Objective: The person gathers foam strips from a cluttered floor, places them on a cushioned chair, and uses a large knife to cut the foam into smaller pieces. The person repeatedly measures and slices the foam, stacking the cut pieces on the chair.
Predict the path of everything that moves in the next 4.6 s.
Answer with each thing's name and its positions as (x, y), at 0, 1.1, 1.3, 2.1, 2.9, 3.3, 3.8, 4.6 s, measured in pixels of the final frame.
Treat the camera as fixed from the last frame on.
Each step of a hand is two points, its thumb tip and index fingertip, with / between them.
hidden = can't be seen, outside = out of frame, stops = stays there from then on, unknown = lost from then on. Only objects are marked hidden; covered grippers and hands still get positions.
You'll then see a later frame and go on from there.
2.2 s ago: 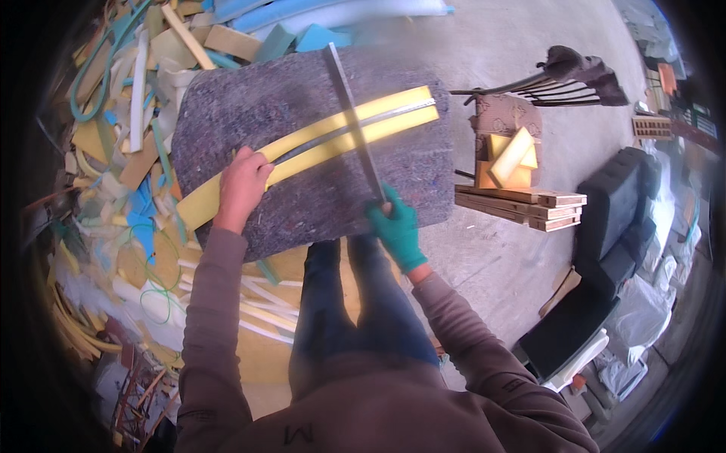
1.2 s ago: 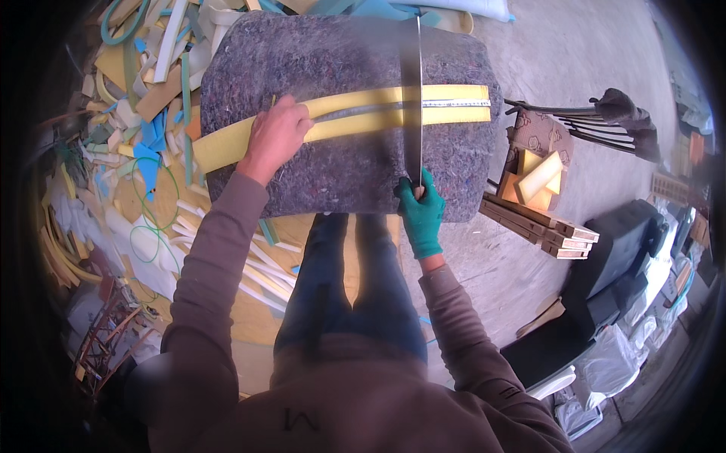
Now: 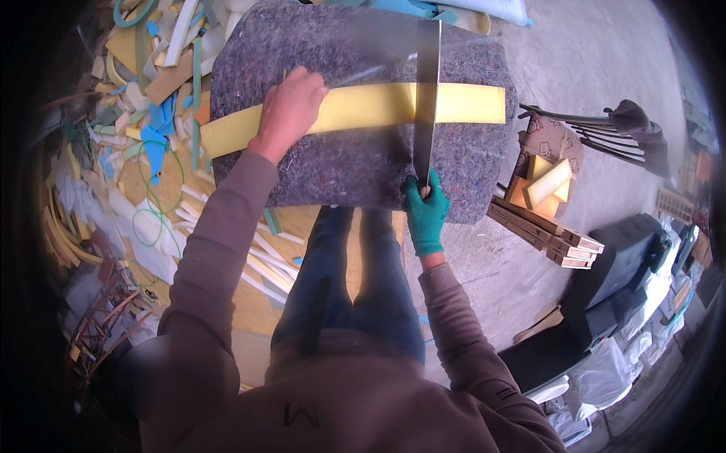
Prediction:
large cleaver knife: (428, 104) (419, 103) (418, 103) (413, 104) (412, 95) (413, 147) (414, 129) (409, 142)
blue tape measure: (304, 84) (260, 81) stops
left hand: (323, 88)/(316, 88) (318, 82)/(320, 67) (389, 121)/(397, 113) (389, 122)/(404, 114) (392, 124)/(399, 113) (388, 123)/(399, 114) (392, 123)/(400, 115) (390, 125)/(393, 118)
right hand: (410, 181)/(418, 165) (411, 180)/(420, 162) (409, 180)/(420, 164) (411, 181)/(420, 163) (406, 176)/(419, 160) (409, 229)/(420, 208) (413, 209)/(421, 191) (407, 219)/(420, 198)

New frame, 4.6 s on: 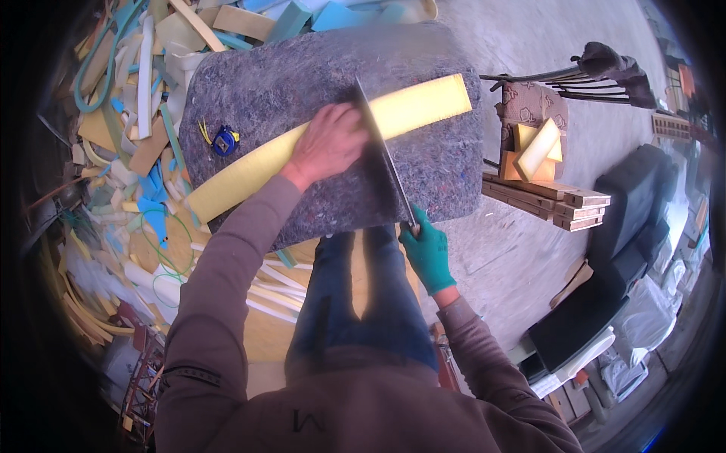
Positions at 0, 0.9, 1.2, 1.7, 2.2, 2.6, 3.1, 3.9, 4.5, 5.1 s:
large cleaver knife: (385, 153) (461, 206) (465, 192) (462, 140) (449, 136) stops
blue tape measure: (225, 142) (225, 142) (225, 142) (225, 142) (225, 126) (353, 237) (427, 234) (420, 227) (434, 226) (418, 236)
long yellow foam strip: (299, 145) (279, 147) stops
short yellow foam piece: hidden (419, 102) (421, 115) (368, 164) (363, 171) (363, 171) (363, 171) (365, 166) (380, 152) (393, 149)
left hand: (358, 145)/(359, 137) (381, 128)/(392, 94) (394, 156)/(401, 116) (358, 209)/(348, 176) (236, 123)/(215, 112) (363, 250)/(355, 228) (340, 190)/(326, 172) (356, 207)/(334, 174) (386, 197)/(353, 172) (357, 182)/(341, 138)
right hand: (403, 229)/(410, 205) (449, 273)/(465, 258) (448, 259)/(469, 243) (437, 214)/(463, 195) (410, 217)/(430, 192) (347, 256)/(361, 206) (419, 232)/(421, 231) (418, 226)/(421, 228) (435, 221)/(430, 211) (425, 222)/(414, 217)

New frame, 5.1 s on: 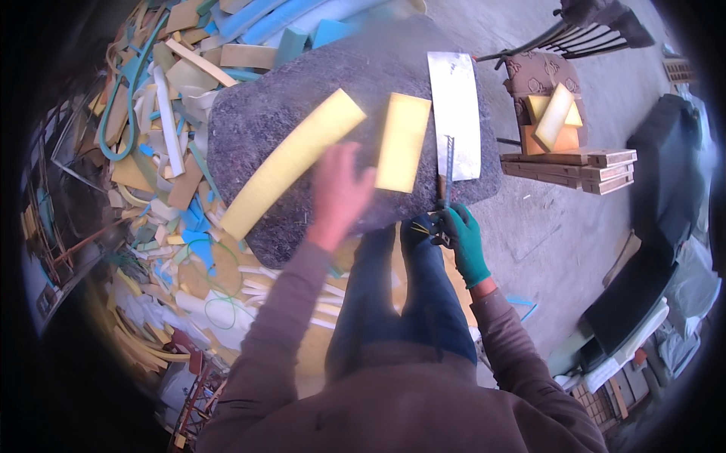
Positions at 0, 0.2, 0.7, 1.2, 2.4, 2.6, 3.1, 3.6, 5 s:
large cleaver knife: (455, 119) (455, 119) (455, 119) (455, 119) (455, 119) (458, 119) (496, 115) (470, 141) (355, 159)
blue tape measure: (445, 224) (446, 220) (444, 218) (423, 219) (280, 198) stops
long yellow foam strip: (288, 157) (288, 157) (288, 157) (329, 170) (349, 160) stops
short yellow foam piece: (403, 143) (407, 133) (248, 135) (244, 140) stops
left hand: (375, 180)/(352, 142) (415, 175)/(388, 135) (241, 172)/(226, 134) (345, 179)/(343, 134) (293, 193)/(289, 195) (296, 191)/(292, 194) stops
right hand: (450, 209)/(439, 206) (450, 206)/(441, 204) (451, 206)/(439, 202) (424, 214)/(417, 207) (431, 210)/(456, 184) (442, 203)/(463, 174) (509, 188)/(510, 187) (453, 230)/(454, 228) (379, 241)/(384, 218)

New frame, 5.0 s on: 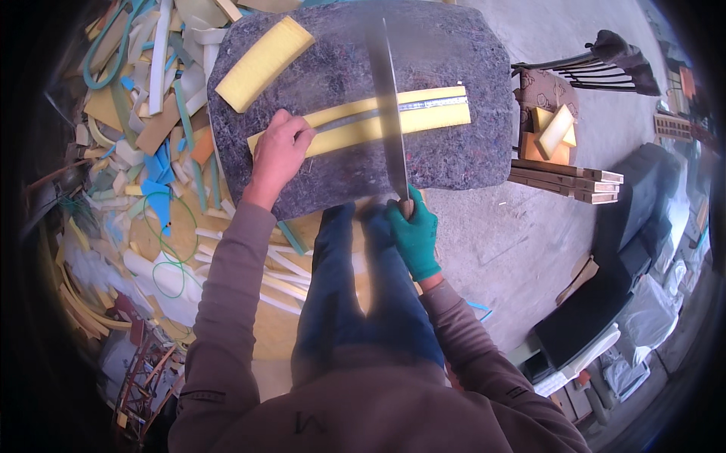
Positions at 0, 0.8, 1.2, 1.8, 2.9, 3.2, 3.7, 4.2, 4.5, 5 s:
large cleaver knife: (390, 111) (384, 117) (386, 117) (380, 116) (376, 116) (370, 95) (377, 128) (378, 137) (369, 109) (378, 146)
blue tape measure: (294, 134) (295, 133) (297, 129) (287, 87) (288, 109) stops
left hand: (311, 131)/(306, 132) (311, 130)/(306, 131) (312, 125)/(307, 126) (307, 85)/(298, 84) (356, 138)/(366, 128) (358, 140)/(367, 129) (354, 140)/(363, 129) stops
right hand: (390, 205)/(398, 183) (384, 204)/(390, 184) (386, 208)/(391, 184) (384, 205)/(395, 182) (387, 202)/(394, 185) (383, 185)/(392, 170) (392, 218)/(395, 202) (392, 226)/(399, 204) (383, 194)/(393, 174) (388, 233)/(398, 210)

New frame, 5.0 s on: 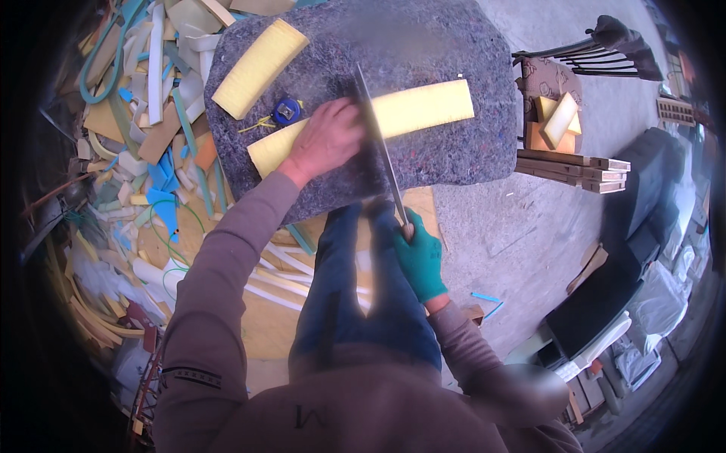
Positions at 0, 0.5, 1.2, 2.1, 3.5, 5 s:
large cleaver knife: (380, 145) (383, 149) (371, 130) (372, 211) (487, 182) (469, 177)
long yellow foam strip: (361, 120) (361, 119) (305, 142) (307, 129) (393, 114) (388, 132)
short yellow foam piece: hidden hidden (422, 108) (447, 90) (253, 63) (253, 63)
left hand: (355, 137)/(360, 128) (353, 139)/(359, 130) (354, 140)/(357, 128) (424, 120)/(418, 79) (420, 134)/(434, 94) (431, 149)/(427, 110)
right hand: (395, 232)/(404, 208) (402, 238)/(408, 213) (391, 218)/(399, 197) (397, 279)/(403, 254) (458, 252)/(458, 248) (451, 244)/(449, 240)

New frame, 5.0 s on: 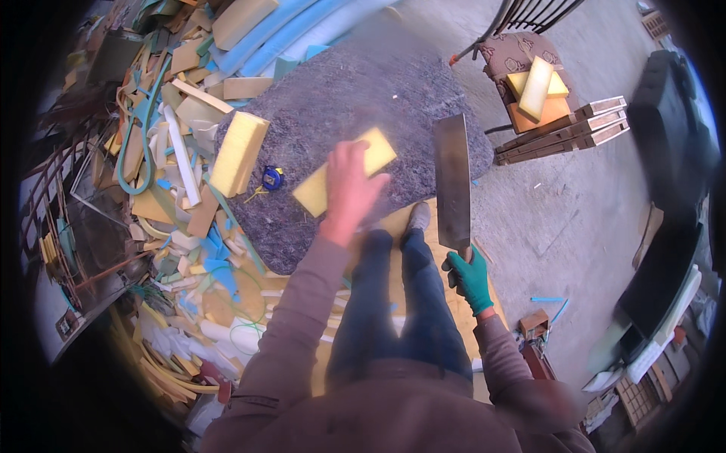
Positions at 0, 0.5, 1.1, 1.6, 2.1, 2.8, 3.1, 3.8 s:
large cleaver knife: (453, 185) (454, 185) (463, 184) (415, 163) (465, 128) (485, 141) (461, 183) (396, 218)
blue tape measure: (272, 179) (272, 179) (280, 193) (384, 266) (295, 258) (296, 216) (294, 211) (280, 216)
left hand: (386, 173)/(365, 142) (294, 202)/(274, 190) (293, 197)/(284, 188) (397, 283)/(388, 248) (306, 263)/(313, 249) (304, 204)/(312, 200) (299, 201)/(306, 199) (288, 206)/(299, 192)
right hand: (451, 255)/(452, 250) (451, 255)/(454, 251) (447, 257)/(448, 263) (406, 252)/(410, 252) (452, 195)/(453, 194) (467, 211)/(470, 208) (446, 262)/(450, 258) (413, 294)/(418, 282)

